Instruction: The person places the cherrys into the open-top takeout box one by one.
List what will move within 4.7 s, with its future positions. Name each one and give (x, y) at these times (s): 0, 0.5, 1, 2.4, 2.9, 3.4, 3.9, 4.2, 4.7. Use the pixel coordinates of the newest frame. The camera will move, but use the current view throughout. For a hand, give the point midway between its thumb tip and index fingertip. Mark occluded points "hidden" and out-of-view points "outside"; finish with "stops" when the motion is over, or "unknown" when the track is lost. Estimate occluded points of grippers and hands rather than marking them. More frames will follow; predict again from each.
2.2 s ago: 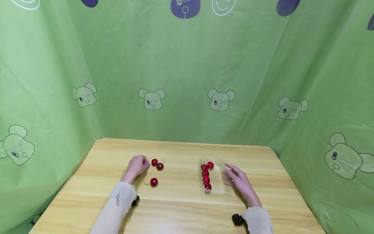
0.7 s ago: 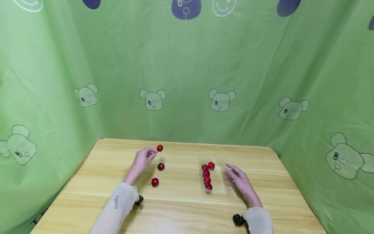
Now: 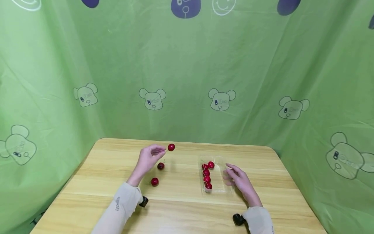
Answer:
red cherry with stem: (171, 148) (174, 158) (180, 161) (204, 165) (211, 166) (214, 167) stops
left hand: (175, 150) (180, 151) (185, 154) (211, 157) (217, 158) (220, 160) (220, 162) stops

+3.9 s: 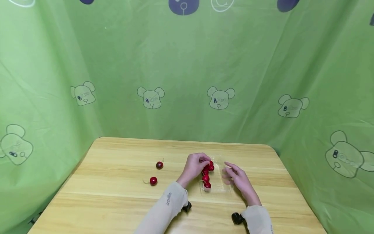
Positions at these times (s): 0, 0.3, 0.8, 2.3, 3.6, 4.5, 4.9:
red cherry with stem: (212, 168) (211, 168) (212, 169) (213, 178) stops
red cherry with stem: (153, 181) (153, 181) (153, 181) (153, 181) (153, 181) (153, 175) (154, 172)
left hand: (219, 161) (219, 161) (218, 163) (207, 161) (159, 178) (158, 177) (160, 175)

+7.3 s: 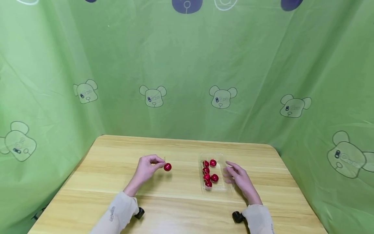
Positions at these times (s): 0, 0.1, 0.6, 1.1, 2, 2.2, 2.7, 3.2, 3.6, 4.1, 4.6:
red cherry with stem: (168, 167) (170, 166) (182, 165) (195, 165) (205, 164) (207, 164) (211, 165) stops
left hand: (175, 162) (177, 162) (188, 160) (202, 160) (212, 159) (214, 159) (219, 160) (218, 161) stops

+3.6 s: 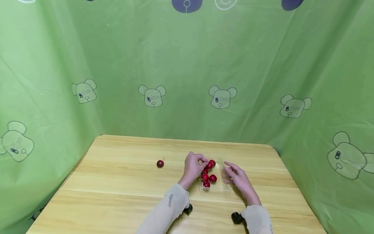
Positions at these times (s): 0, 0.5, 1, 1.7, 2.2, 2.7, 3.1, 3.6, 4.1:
left hand: (217, 162) (217, 163) (217, 163) (216, 162) (206, 157) (189, 151) (179, 152) (173, 155) (166, 160)

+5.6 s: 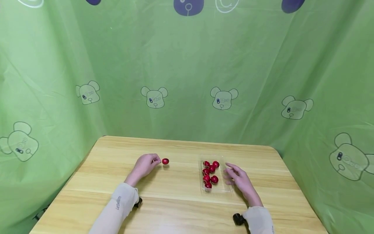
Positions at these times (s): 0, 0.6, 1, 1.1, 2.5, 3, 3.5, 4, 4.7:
dark red cherry with stem: (165, 161) (170, 158) (174, 157) (174, 157) (191, 164) (199, 165) (204, 166) (208, 168) (211, 170)
left hand: (170, 162) (175, 158) (178, 157) (179, 157) (195, 163) (203, 164) (208, 164) (213, 166) (217, 168)

